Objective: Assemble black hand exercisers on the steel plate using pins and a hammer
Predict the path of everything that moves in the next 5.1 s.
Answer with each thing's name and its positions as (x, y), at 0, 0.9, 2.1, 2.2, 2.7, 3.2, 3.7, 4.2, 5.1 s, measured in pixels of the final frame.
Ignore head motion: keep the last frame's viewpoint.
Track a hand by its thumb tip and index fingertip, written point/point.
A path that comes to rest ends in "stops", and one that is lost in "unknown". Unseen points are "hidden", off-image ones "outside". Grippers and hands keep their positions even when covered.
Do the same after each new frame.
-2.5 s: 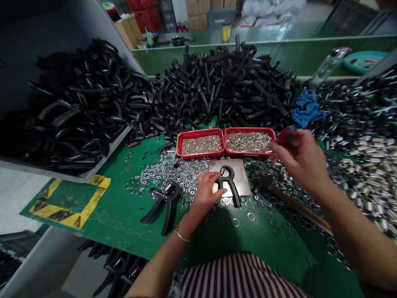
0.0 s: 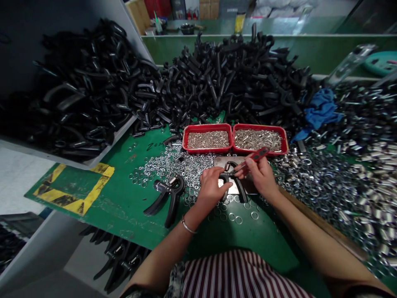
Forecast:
claw hammer with wooden handle: (307, 214) (307, 214) (307, 214) (307, 214) (307, 214) (307, 214) (299, 202) (282, 189) (285, 204)
red-handled screwdriver: (254, 157) hidden (285, 169) stops
left hand: (230, 182)/(225, 170) (200, 139)/(199, 140) (229, 176)/(227, 176) (229, 178)/(227, 177) (223, 155)/(223, 158) (204, 137)/(204, 139) (204, 135)/(206, 132) (209, 160)/(210, 162) (229, 160)/(230, 163)
right hand: (247, 158)/(247, 159) (220, 140)/(221, 142) (252, 187)/(255, 188) (252, 186)/(254, 189) (237, 175)/(238, 178) (231, 175)/(229, 177) (294, 207)/(302, 208) (264, 185)/(266, 189) (274, 186)/(270, 195)

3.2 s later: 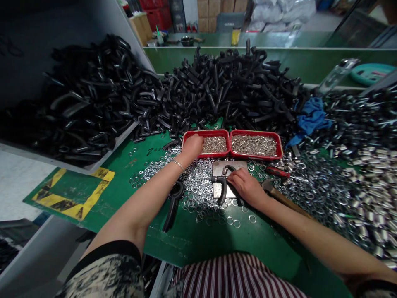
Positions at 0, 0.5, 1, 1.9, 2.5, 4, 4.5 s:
claw hammer with wooden handle: (295, 208) (294, 205) (276, 193) (281, 207) (277, 194) (275, 202) (283, 209)
black hand exerciser: (228, 183) (229, 183) (229, 183) (229, 182) (231, 182) (166, 198) (168, 199)
left hand: (202, 144)/(202, 145) (202, 141)/(204, 139) (207, 166)/(208, 167) (226, 165)/(227, 167) (230, 168)/(228, 167) (156, 202)/(151, 198) (171, 146)/(174, 147)
right hand: (228, 180)/(226, 181) (289, 210)/(297, 211) (259, 188)/(261, 193) (269, 189)/(266, 199) (268, 186)/(268, 196) (270, 210)/(267, 201) unknown

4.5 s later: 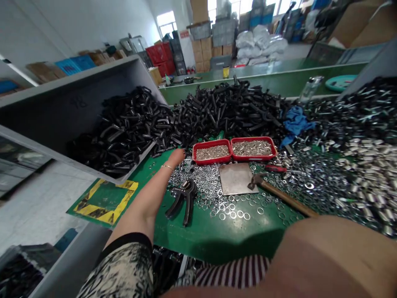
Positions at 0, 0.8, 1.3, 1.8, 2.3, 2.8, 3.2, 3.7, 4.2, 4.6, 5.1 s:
short black plastic handle: (182, 159) (179, 165) (181, 157) (176, 172) (212, 164) (247, 170) (243, 176) (244, 170) (241, 171) (247, 178) (240, 171)
silver metal spring: hidden hidden hidden hidden (271, 166) (260, 172) (255, 175) (257, 169) (254, 165) (248, 169) (235, 162)
left hand: (184, 156)/(186, 157) (180, 170)/(179, 169) (183, 162)/(184, 160) (175, 177)/(175, 176) (220, 167)/(217, 165) (257, 171)/(253, 170) (252, 177)/(251, 175) (248, 175)/(244, 167) (247, 175)/(241, 169) (255, 173)/(255, 177) (243, 165)/(241, 169)

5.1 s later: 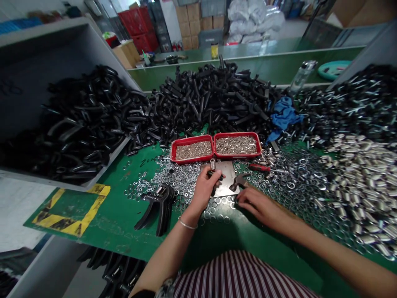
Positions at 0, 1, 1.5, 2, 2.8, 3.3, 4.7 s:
left hand: (221, 170)/(219, 173) (215, 163)/(217, 167) (218, 160)/(218, 165) (213, 162)/(213, 167) (221, 167)/(221, 170) (219, 165)/(217, 168) (215, 170)/(217, 171)
right hand: (239, 202)/(238, 204) (242, 171)/(239, 168) (312, 135)/(309, 136) (270, 144)/(271, 140) (227, 184)/(228, 181) (224, 168)/(226, 187) (223, 179)/(228, 187)

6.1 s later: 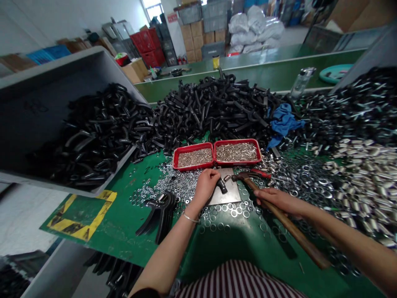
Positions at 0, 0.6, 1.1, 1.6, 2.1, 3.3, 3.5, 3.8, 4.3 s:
claw hammer with wooden handle: (278, 214) (266, 193) (265, 196) (259, 197) (259, 197) hidden hidden hidden hidden
short black plastic handle: (222, 185) (220, 185) (221, 189) (234, 186) (237, 196) (214, 209) (216, 203) (221, 199) (225, 200)
silver metal spring: (227, 178) (225, 179) (222, 184) (247, 190) (255, 182) (223, 189) (224, 189) hidden hidden
curved black plastic handle: hidden hidden hidden hidden hidden (231, 198) (230, 198) (227, 192) (222, 176)
left hand: (220, 174)/(221, 176) (229, 189)/(219, 171) (227, 192)/(215, 174) (210, 153)/(213, 146) (215, 130)/(217, 130) (221, 178)/(225, 189) (221, 178)/(224, 187) (220, 180)/(217, 178) (229, 187)/(222, 180)
right hand: (255, 191)/(258, 203) (251, 188)/(257, 194) (248, 184)/(250, 179) (246, 194)/(243, 186) (253, 182)/(251, 181) (225, 180)/(230, 186) (227, 180)/(231, 187) (224, 178)/(226, 184) (224, 173)/(224, 174)

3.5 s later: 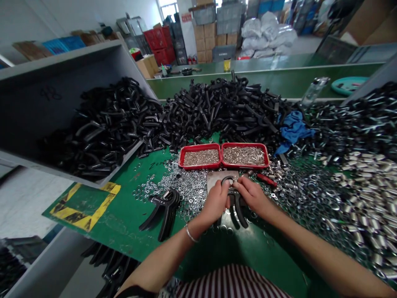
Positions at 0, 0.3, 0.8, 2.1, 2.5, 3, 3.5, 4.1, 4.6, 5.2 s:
claw hammer with wooden handle: hidden hidden hidden hidden hidden hidden (273, 202) (272, 196) (288, 215) (289, 224)
short black plastic handle: (222, 205) (228, 201) (230, 203) (223, 202) (222, 203) (222, 203) (226, 196) (224, 196) (220, 200) (221, 191)
silver metal spring: (231, 192) hidden hidden (231, 184) (230, 184) (231, 185) (231, 185) (231, 184) (227, 181) (222, 177)
curved black plastic handle: (237, 201) (234, 195) (229, 178) (229, 190) (229, 191) (229, 191) (230, 192) (229, 191) (228, 193) (233, 190)
left hand: (229, 181)/(230, 190) (228, 182)/(224, 181) (236, 190)/(228, 183) (220, 178)/(219, 177) (223, 184)/(222, 186) (225, 185)/(224, 187) (231, 198)/(231, 189) (228, 197)/(220, 178) (225, 186)/(219, 175) (224, 190)/(221, 181)
right hand: (235, 183)/(238, 190) (233, 181)/(233, 187) (231, 176)/(231, 177) (237, 177)/(237, 180) (235, 177)/(234, 180) (234, 179)/(232, 181) (259, 194)/(263, 192) (254, 189)/(255, 195) (275, 199)/(275, 206) (272, 185)/(271, 182)

